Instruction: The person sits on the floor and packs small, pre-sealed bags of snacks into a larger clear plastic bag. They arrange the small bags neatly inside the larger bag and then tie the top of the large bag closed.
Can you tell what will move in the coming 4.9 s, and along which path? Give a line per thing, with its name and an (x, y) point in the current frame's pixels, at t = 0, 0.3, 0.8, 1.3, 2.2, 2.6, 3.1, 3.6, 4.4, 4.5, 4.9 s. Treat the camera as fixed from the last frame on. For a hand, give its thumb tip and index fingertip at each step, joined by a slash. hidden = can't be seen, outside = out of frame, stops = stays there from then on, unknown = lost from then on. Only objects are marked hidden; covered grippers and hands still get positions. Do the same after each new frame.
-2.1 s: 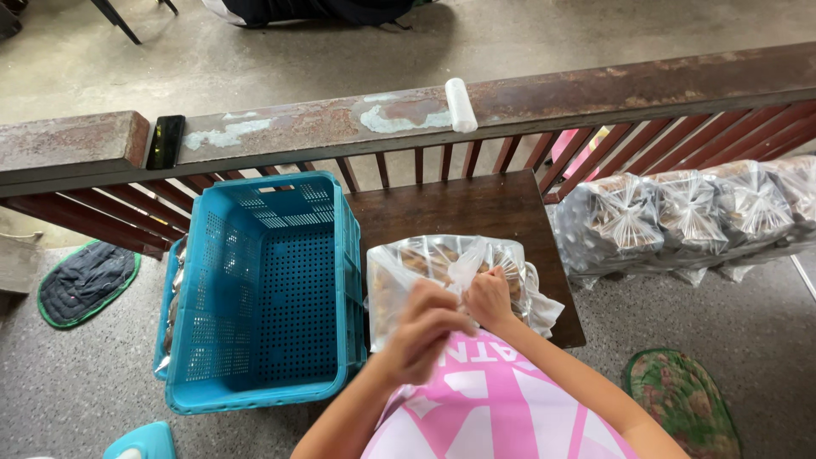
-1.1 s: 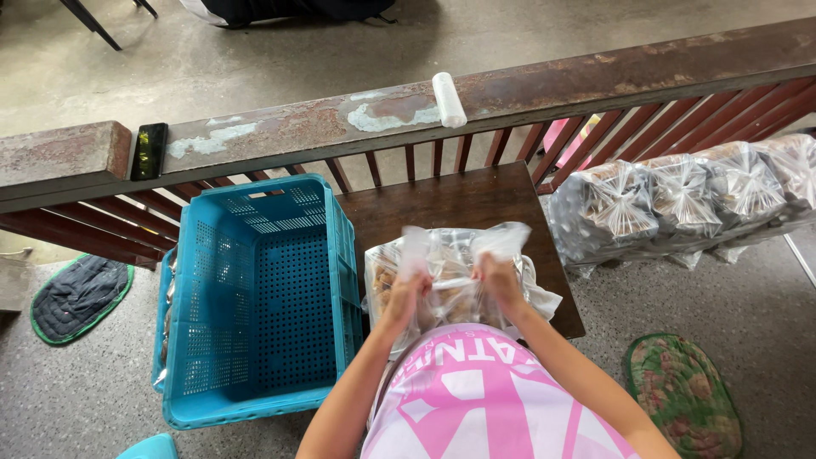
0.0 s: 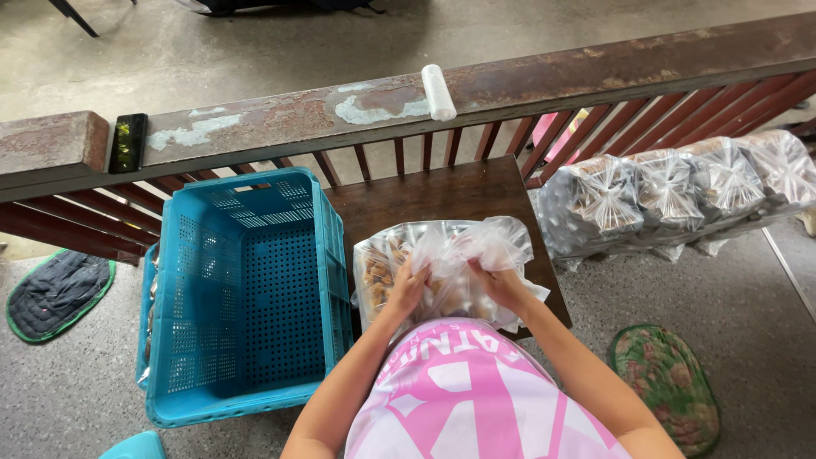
left hand: (426, 263)/(429, 265) (428, 259)/(432, 268) (372, 304)/(377, 303) (440, 289)/(425, 249) (440, 277)/(441, 276) (435, 274)/(442, 267) (433, 269)/(438, 267) (398, 246)/(408, 256) (407, 250)/(421, 253) (412, 250)/(425, 259) (425, 277)/(431, 274)
right hand: (470, 260)/(467, 257) (481, 245)/(468, 262) (447, 266)/(458, 270) (449, 261)/(452, 260) (557, 224)/(540, 229) (487, 293)/(499, 223) (480, 249)/(467, 262) (450, 265)/(458, 255) (452, 250)/(459, 257) (451, 250)/(457, 254) (452, 251)/(458, 249)

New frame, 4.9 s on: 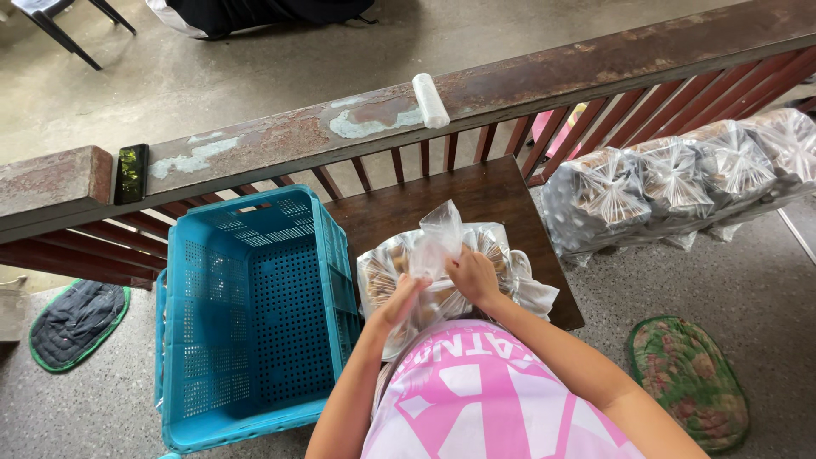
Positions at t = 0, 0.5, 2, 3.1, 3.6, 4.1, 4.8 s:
left hand: (422, 283)/(428, 280) (449, 267)/(439, 264) (434, 263)/(432, 265) (436, 258)/(436, 261) (426, 277)/(419, 261) (430, 278)/(441, 258) (432, 255)/(422, 243)
right hand: (445, 256)/(452, 254) (446, 270)/(451, 258) (440, 283)/(437, 259) (449, 280)/(441, 266) (454, 287)/(454, 274) (457, 258)/(461, 273) (437, 267)/(434, 263)

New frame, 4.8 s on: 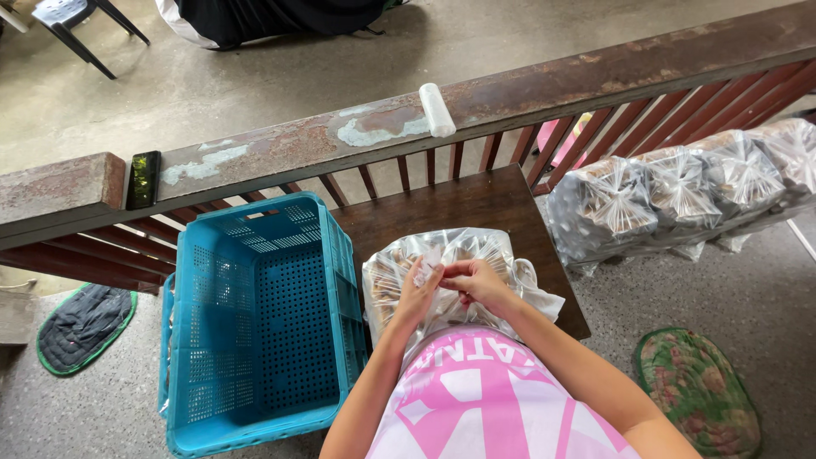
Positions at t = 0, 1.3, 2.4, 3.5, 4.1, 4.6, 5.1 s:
large clear plastic bag of snack packets: (439, 282) (451, 293) (447, 284) (443, 285) stops
left hand: (439, 266)/(429, 254) (452, 261)/(450, 248) (448, 283)/(443, 277) (446, 280)/(443, 269) (448, 285)/(445, 279) stops
right hand: (444, 279)/(441, 275) (442, 284)/(449, 280) (458, 280)/(446, 274) (449, 280)/(449, 273) (449, 285)/(452, 277) stops

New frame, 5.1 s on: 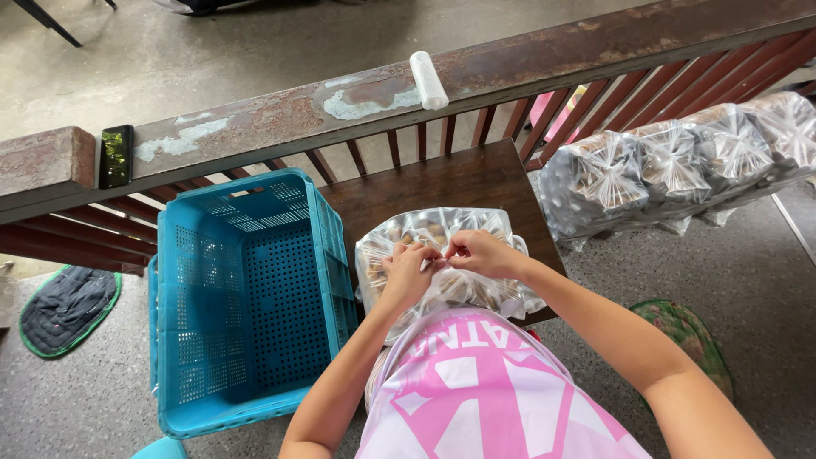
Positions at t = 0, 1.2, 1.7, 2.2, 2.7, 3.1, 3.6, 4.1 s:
left hand: (441, 264)/(439, 261) (424, 252)/(428, 254) (431, 235)/(429, 238) (414, 237)/(407, 219) (373, 255)/(359, 246) (395, 244)/(375, 224) (381, 238)/(364, 217) (381, 232)/(369, 210)
right hand: (451, 263)/(452, 259) (439, 270)/(446, 267) (442, 267)/(448, 265) (511, 246)/(509, 238) (527, 246)/(509, 247) (530, 258)/(531, 238) (518, 243)/(528, 219) (514, 249)/(521, 224)

